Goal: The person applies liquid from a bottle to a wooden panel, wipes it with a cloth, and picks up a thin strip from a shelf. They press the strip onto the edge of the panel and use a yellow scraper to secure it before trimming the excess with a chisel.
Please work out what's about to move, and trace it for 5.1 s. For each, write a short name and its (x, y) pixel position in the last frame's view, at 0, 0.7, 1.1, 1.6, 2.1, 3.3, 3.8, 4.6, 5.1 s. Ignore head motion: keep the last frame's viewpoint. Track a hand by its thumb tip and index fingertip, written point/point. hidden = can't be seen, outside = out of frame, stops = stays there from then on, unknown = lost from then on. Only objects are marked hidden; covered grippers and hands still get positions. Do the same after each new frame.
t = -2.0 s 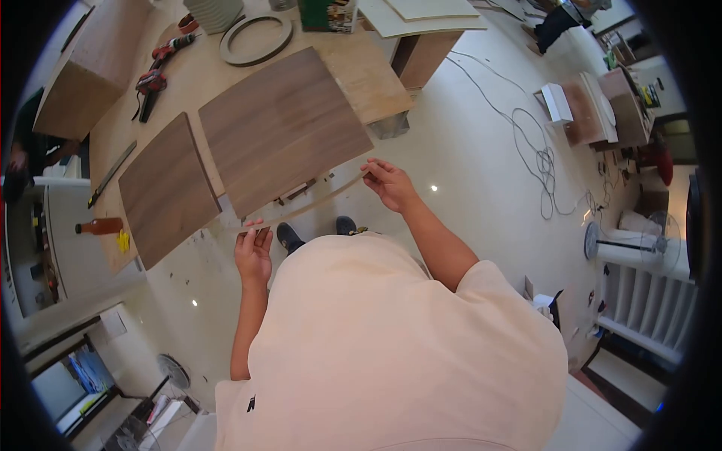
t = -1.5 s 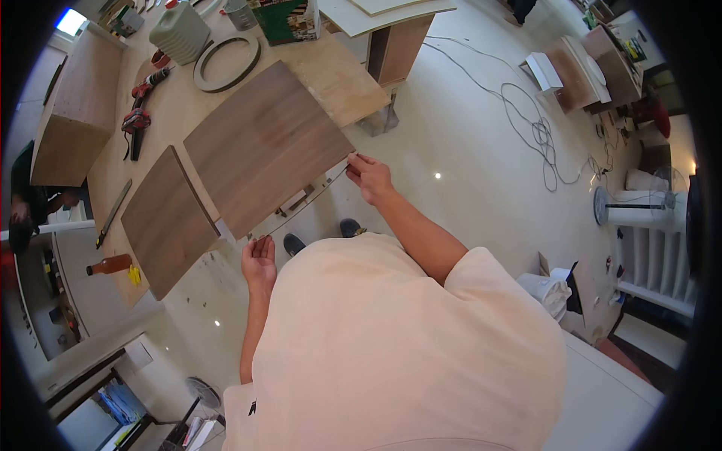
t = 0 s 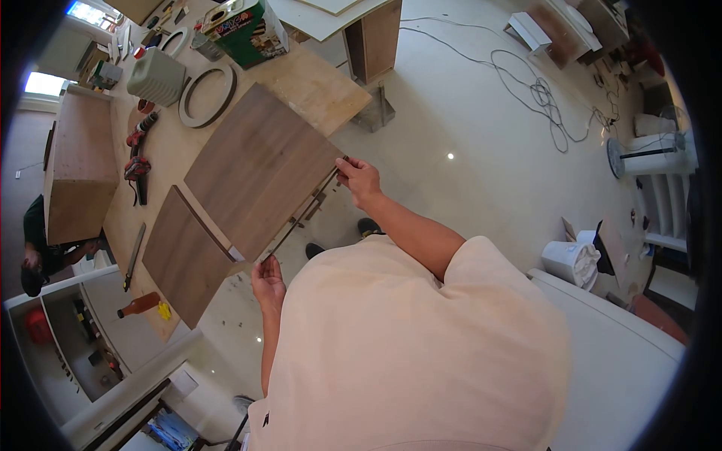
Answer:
right hand: (339, 159)/(341, 161) (338, 158)/(340, 160) (338, 158)/(341, 159) (338, 159)/(342, 158) (337, 159)/(341, 158) (336, 159)/(344, 153) (329, 168)/(335, 164) (318, 179)/(323, 178) (298, 204)/(303, 201)

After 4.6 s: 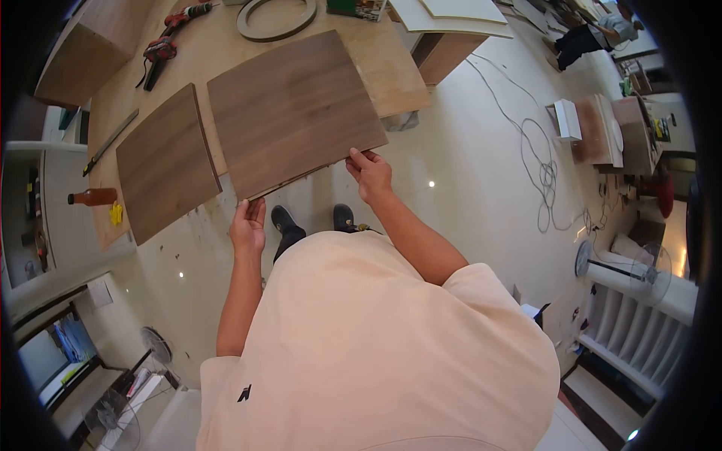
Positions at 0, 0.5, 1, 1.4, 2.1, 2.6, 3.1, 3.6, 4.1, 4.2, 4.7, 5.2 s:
large wood-grain panel: (296, 110) (296, 110) (296, 110) (296, 110) (296, 110) (296, 110) (296, 110) (295, 108) (298, 113) (297, 112) (268, 47) (296, 58)
thin brown edge-banding strip: (316, 171) (307, 174) (302, 175) (302, 175) (301, 175) (301, 175) (296, 175) hidden hidden hidden hidden hidden
left hand: (244, 202)/(248, 199) (245, 201)/(249, 198) (243, 201)/(247, 199) (243, 200)/(247, 197) (240, 200)/(244, 198) (242, 201)/(239, 187) (242, 198)/(241, 188) (241, 180)/(229, 168) (236, 162)/(219, 154) (231, 158)/(216, 153) (179, 105)/(180, 99) (218, 109)/(209, 98)
right hand: (354, 150)/(356, 151) (322, 163)/(326, 163) (300, 172)/(305, 171) (277, 183)/(281, 177) (264, 193)/(268, 189) (257, 197)/(247, 186) (367, 152)/(358, 142) (375, 116)/(383, 113) (371, 112)/(381, 112) (368, 110)/(377, 110) (367, 42)/(363, 29) (383, 65)/(380, 53)

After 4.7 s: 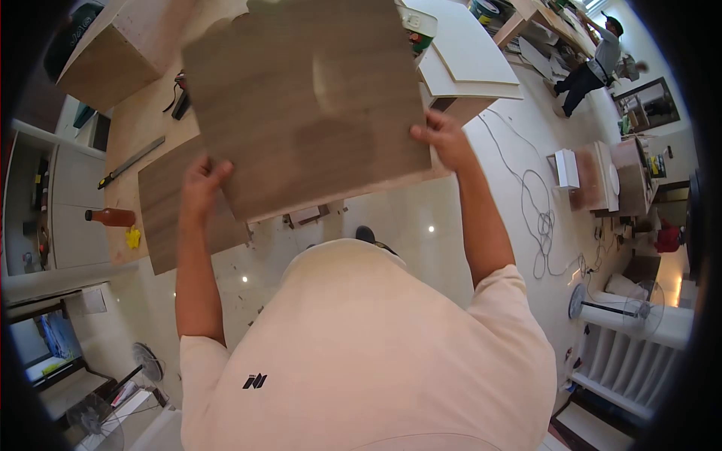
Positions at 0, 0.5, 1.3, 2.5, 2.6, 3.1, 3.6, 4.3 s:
large wood-grain panel: (310, 107) (334, 119) (343, 158) (354, 154) (350, 158) (335, 151) (356, 144) (250, 45)
left hand: (231, 162)/(229, 152) (265, 169)/(257, 155) (267, 187)/(261, 176) (253, 181)/(246, 166) (254, 181)/(246, 164) (234, 184)/(179, 156) (265, 194)/(221, 147) (142, 376)/(132, 372)
right hand: (413, 130)/(407, 112) (417, 145)/(416, 132) (412, 166)/(413, 151) (275, 227)/(287, 140) (341, 193)/(371, 114) (454, 143)/(473, 100) (442, 138)/(446, 98) (466, 74)/(459, 35)

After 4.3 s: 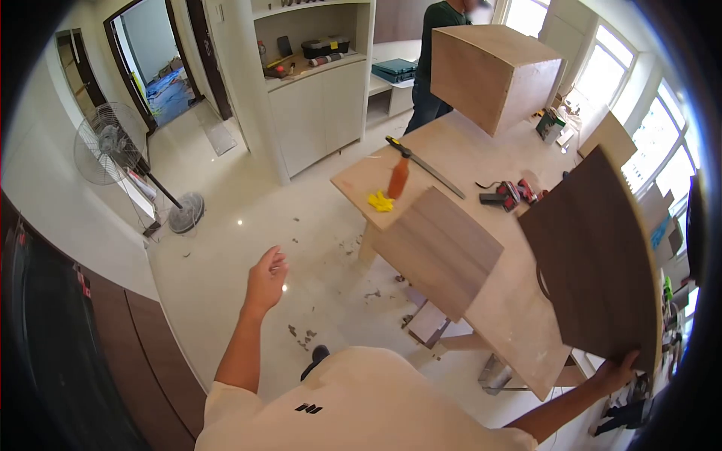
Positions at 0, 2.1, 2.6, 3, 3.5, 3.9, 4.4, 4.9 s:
large wood-grain panel: (592, 265) hidden (461, 69) (487, 171) (483, 362) (557, 348) (566, 330) (570, 346)
thin brown edge-banding strip: hidden hidden hidden hidden (453, 58) (535, 93) (562, 110) (583, 125)

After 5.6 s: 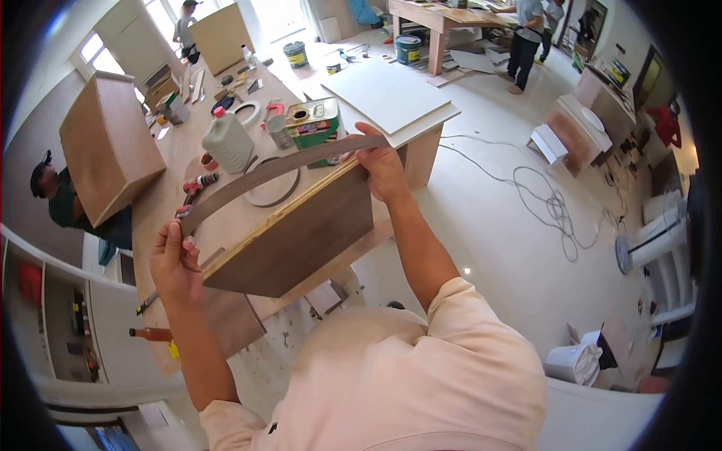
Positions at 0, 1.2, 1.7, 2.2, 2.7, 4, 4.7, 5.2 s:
large wood-grain panel: (299, 235) (298, 229) (304, 219) (311, 216) (313, 214) (300, 218) (297, 225) (290, 230)
thin brown edge-banding strip: (274, 168) (277, 188) (284, 197) (288, 193) (290, 192) (283, 197) (279, 200) (273, 202)
left hand: (171, 224)/(174, 219) (212, 250)/(206, 234) (213, 260)/(207, 247) (218, 256)/(213, 243) stops
right hand: (356, 152)/(357, 125) (366, 152)/(358, 141) (360, 161)/(358, 144) (357, 164)/(357, 146) (359, 163)/(358, 147) (356, 160)/(345, 152) (351, 163)/(343, 153) (340, 170)/(332, 159)

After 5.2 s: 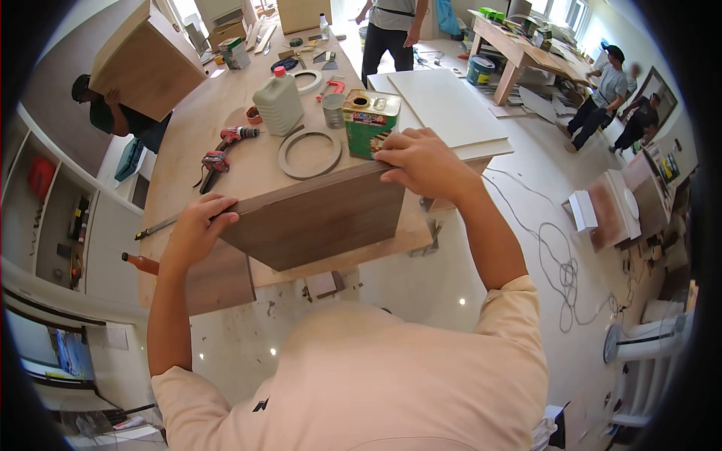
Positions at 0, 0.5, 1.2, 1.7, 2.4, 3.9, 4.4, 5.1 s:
large wood-grain panel: (318, 218) (306, 225) (284, 234) (273, 239) (293, 226) (233, 230) (305, 221) (296, 228)
thin brown edge-banding strip: (310, 184) (295, 190) (262, 201) (261, 206) (295, 195) (241, 216) (308, 214) (298, 212)
left hand: (234, 215)/(234, 202) (234, 219)/(233, 204) (208, 231)/(208, 217) (208, 233)/(207, 223) (213, 231)/(214, 219) (224, 266)/(223, 250) (253, 255)/(252, 242) (247, 257)/(245, 254)
right hand: (387, 174)/(384, 160) (346, 185)/(343, 169) (267, 209)/(270, 196) (242, 221)/(245, 207) (312, 208)/(308, 184) (233, 200)/(252, 189) (190, 212)/(201, 183) (456, 174)/(453, 167)

